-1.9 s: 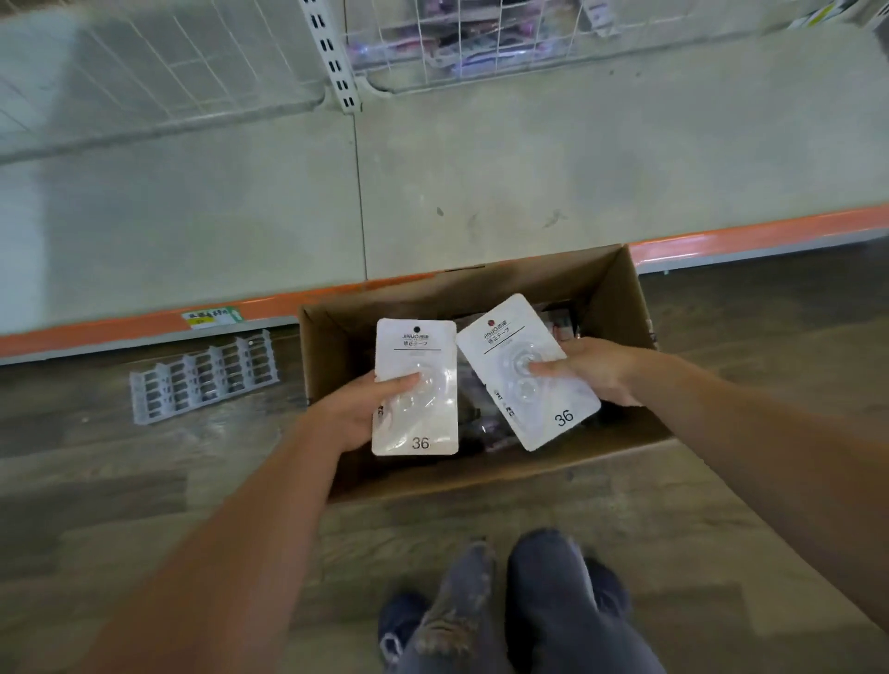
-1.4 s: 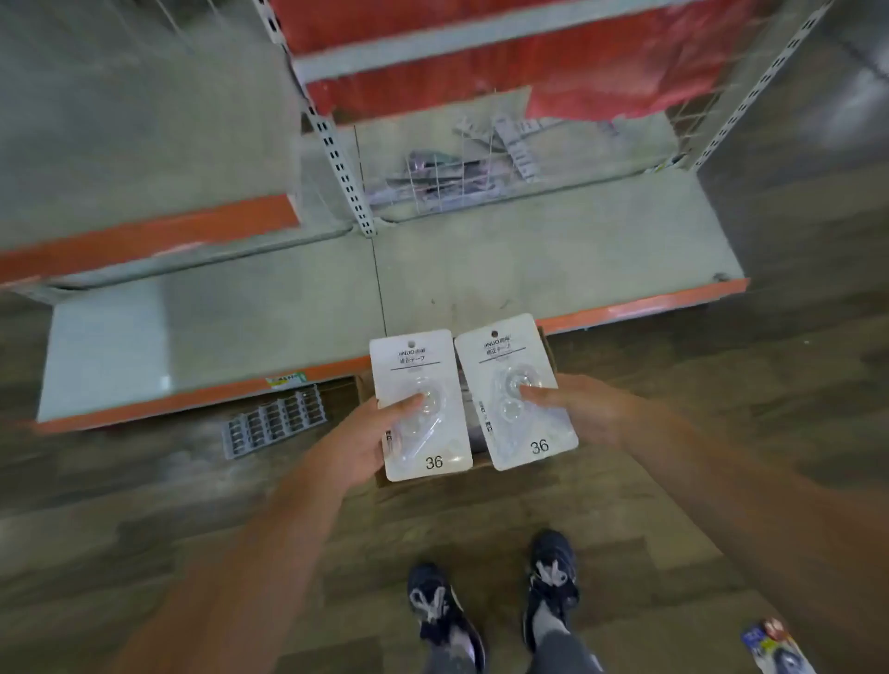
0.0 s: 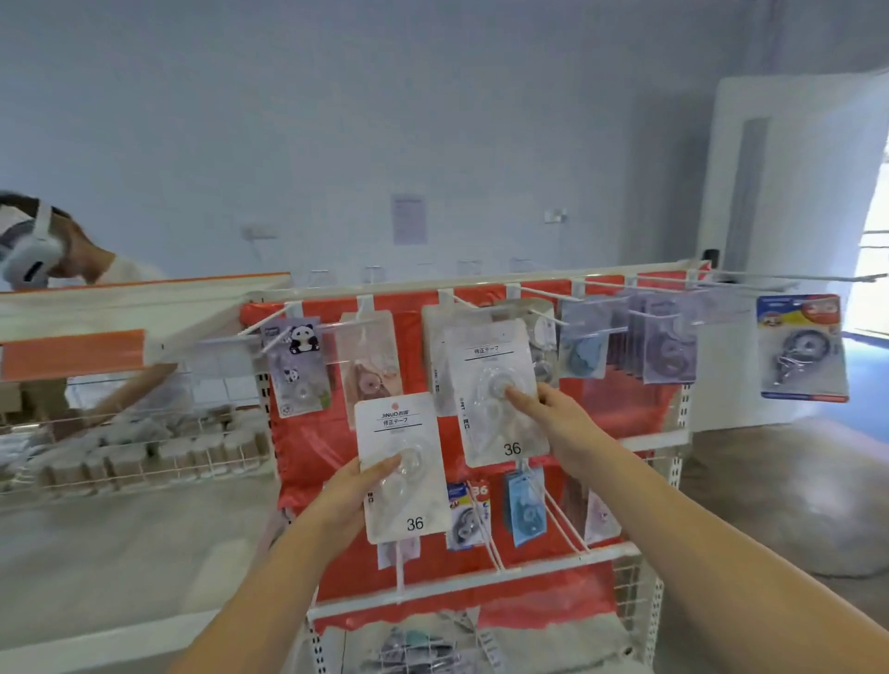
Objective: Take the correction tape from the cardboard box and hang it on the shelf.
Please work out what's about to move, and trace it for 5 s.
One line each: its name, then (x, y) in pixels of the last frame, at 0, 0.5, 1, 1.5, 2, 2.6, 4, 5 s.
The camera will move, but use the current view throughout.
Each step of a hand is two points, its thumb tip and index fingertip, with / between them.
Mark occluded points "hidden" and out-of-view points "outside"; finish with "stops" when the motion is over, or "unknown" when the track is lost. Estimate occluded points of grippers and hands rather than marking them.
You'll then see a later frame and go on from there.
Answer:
white correction tape pack marked 36: (401, 467) (395, 453) (451, 422) (483, 396) (468, 379) stops
white correction tape pack marked 36: (496, 392) (479, 377) (471, 345) hidden hidden hidden hidden hidden
left hand: (402, 461)/(410, 450) (393, 449)/(400, 437) (451, 422)/(451, 409) (479, 379)/(473, 375) (471, 369)/(445, 381) (396, 480)/(383, 480) outside outside
right hand: (498, 386)/(494, 387) (479, 369)/(490, 389) (501, 400)/(513, 405) (571, 418)/(575, 407) (557, 425)/(558, 417) (531, 452)/(532, 445) outside outside

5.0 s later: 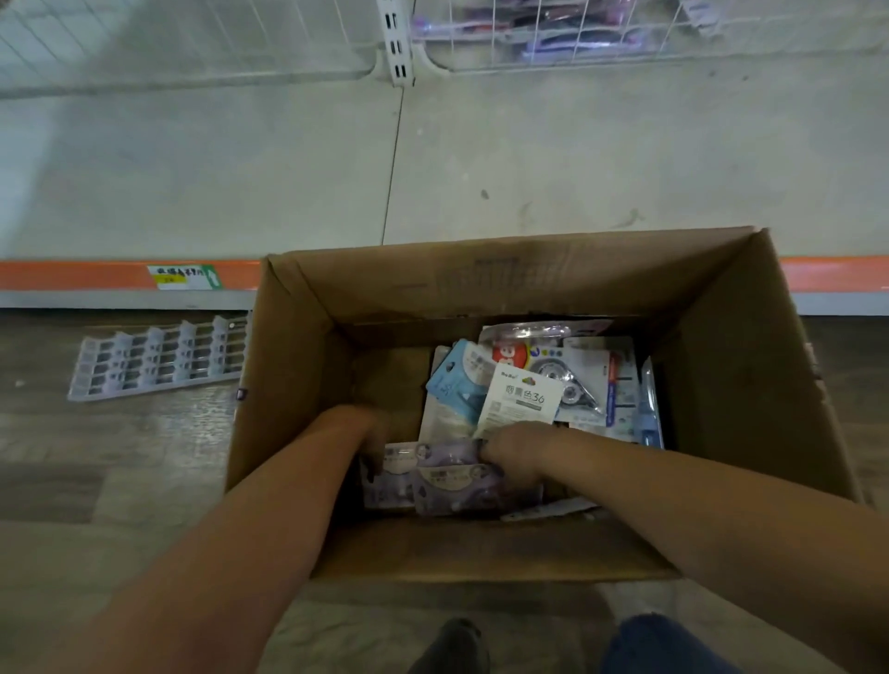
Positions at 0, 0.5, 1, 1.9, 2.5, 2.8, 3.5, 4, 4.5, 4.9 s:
purple correction tape pack: (394, 477) (469, 447) (490, 296) hidden hidden hidden hidden hidden hidden hidden
purple correction tape pack: (463, 482) (522, 392) (812, 134) hidden hidden hidden hidden hidden hidden hidden
left hand: (379, 471)/(376, 445) (446, 414)/(444, 401) (427, 284)/(438, 271) unknown
right hand: (487, 488)/(487, 465) (548, 408)/(540, 374) (740, 267)/(731, 266) unknown

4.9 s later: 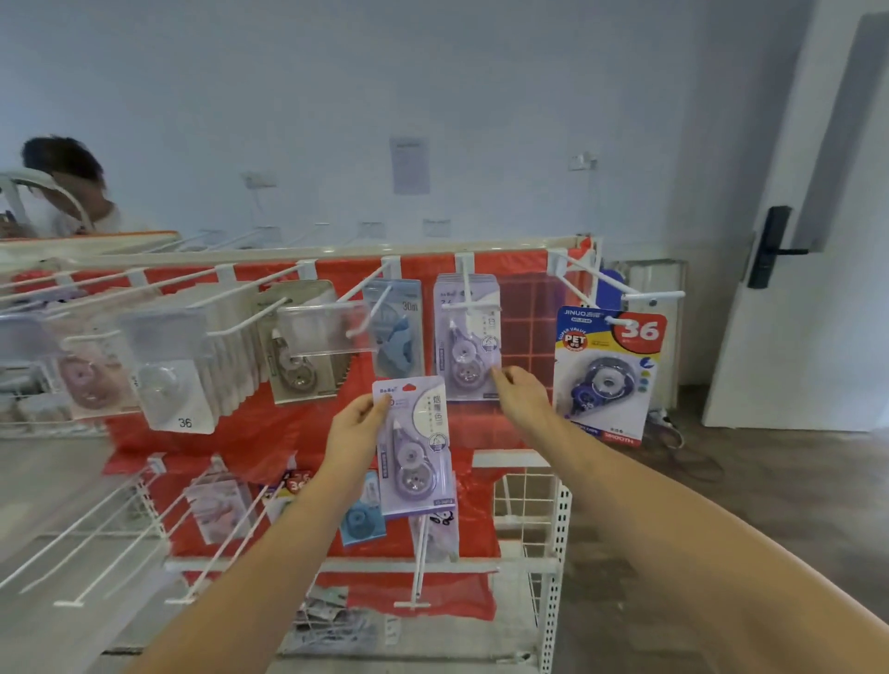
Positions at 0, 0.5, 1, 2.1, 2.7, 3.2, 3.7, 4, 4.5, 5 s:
purple correction tape pack: (414, 445) (425, 480) (469, 444) (470, 356) (464, 362) stops
left hand: (391, 395)/(399, 405) (406, 410)/(415, 415) (443, 363)/(446, 375) (443, 308)/(446, 315) (398, 453)/(389, 457) outside/(37, 669) outside outside outside outside
right hand: (495, 366)/(493, 384) (525, 487)/(520, 494) (621, 507)/(622, 513) (580, 446)/(589, 459) (500, 485)/(500, 482) (188, 610)/(199, 612) outside outside outside outside

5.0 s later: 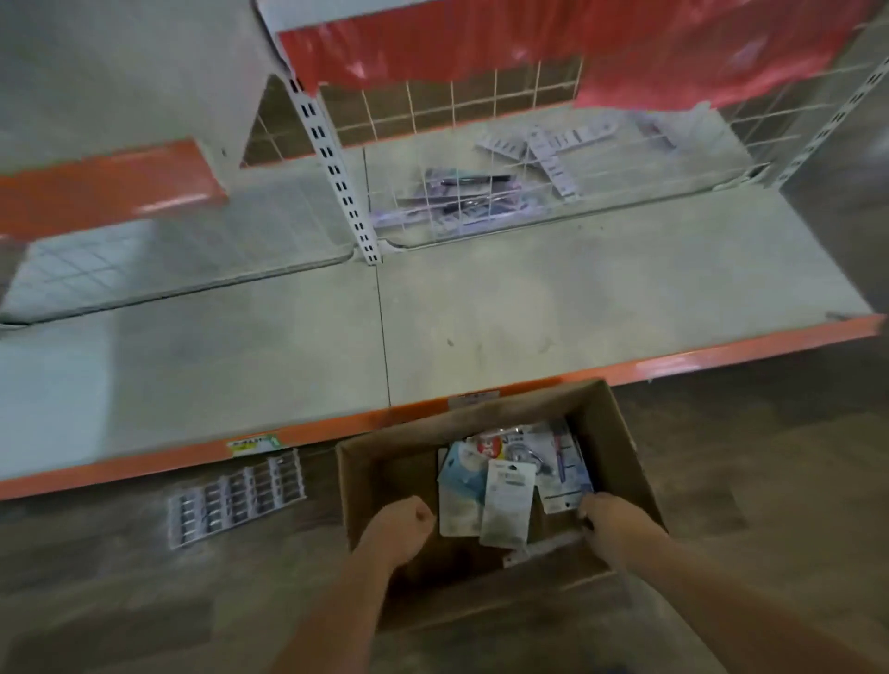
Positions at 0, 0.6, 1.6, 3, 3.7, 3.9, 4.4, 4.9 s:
turquoise correction tape pack: (464, 470) (466, 470) (465, 472) (466, 510) hidden hidden hidden hidden
pale blue 30m correction tape pack: (590, 498) (590, 498) (567, 501) (540, 500) hidden hidden hidden hidden
left hand: (431, 514)/(430, 515) (451, 469)/(446, 449) (461, 458)/(459, 455) (470, 502)/(471, 495) unknown
right hand: (586, 528)/(574, 520) (557, 461)/(546, 438) (573, 505)/(562, 478) (530, 504)/(526, 482) unknown

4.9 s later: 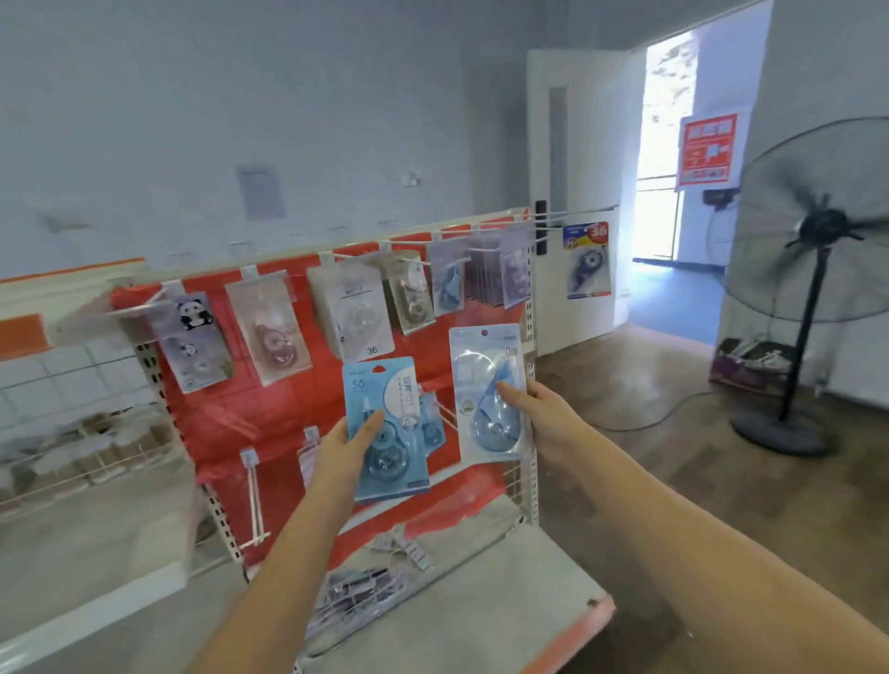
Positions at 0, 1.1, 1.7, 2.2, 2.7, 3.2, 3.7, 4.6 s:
turquoise correction tape pack: (385, 427) (439, 337) (444, 333) (441, 330) (438, 327) (429, 332) (429, 336) (496, 397)
pale blue 30m correction tape pack: (490, 393) (494, 312) (498, 305) (498, 311) (493, 312) (443, 302) (433, 293) (437, 287)
left hand: (382, 412)/(380, 412) (440, 324)/(435, 325) (442, 321)/(440, 322) (438, 321)/(439, 320) (436, 318)/(435, 317) (427, 323)/(423, 324) (428, 330)/(425, 330) (495, 392)/(489, 390)
right hand: (493, 384)/(487, 389) (508, 289)/(506, 296) (519, 279)/(520, 291) (521, 279)/(518, 284) (514, 279)/(519, 288) (466, 279)/(460, 276) (450, 293)/(449, 294) (526, 390)/(515, 391)

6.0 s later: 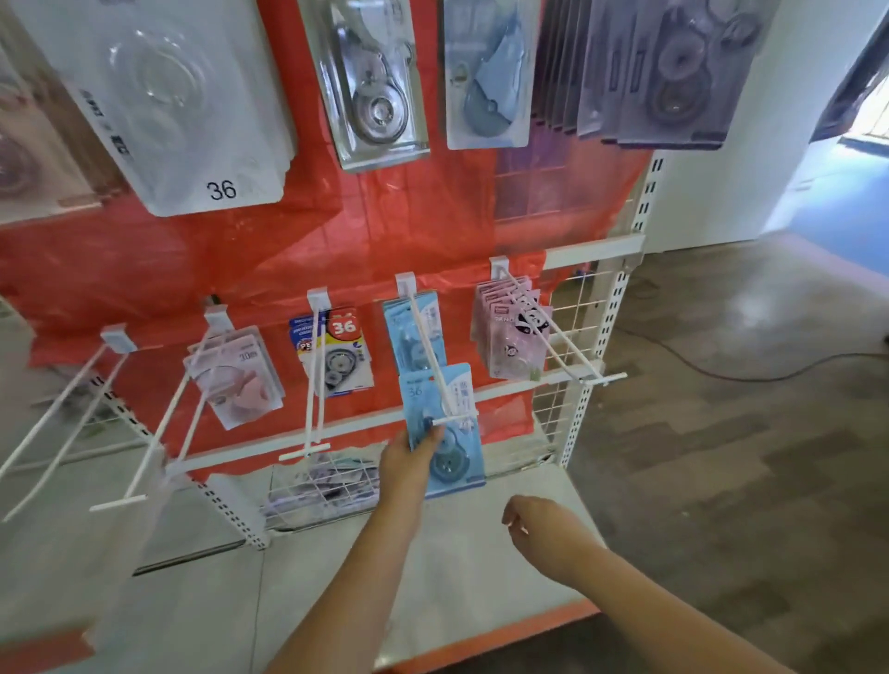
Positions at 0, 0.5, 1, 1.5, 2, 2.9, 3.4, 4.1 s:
turquoise correction tape pack: (443, 429) (430, 380) (420, 343) (420, 343) (420, 343) hidden hidden hidden
right hand: (515, 518)/(503, 514) (507, 474)/(499, 470) (532, 485)/(525, 479) (473, 572)/(465, 559) outside outside outside outside

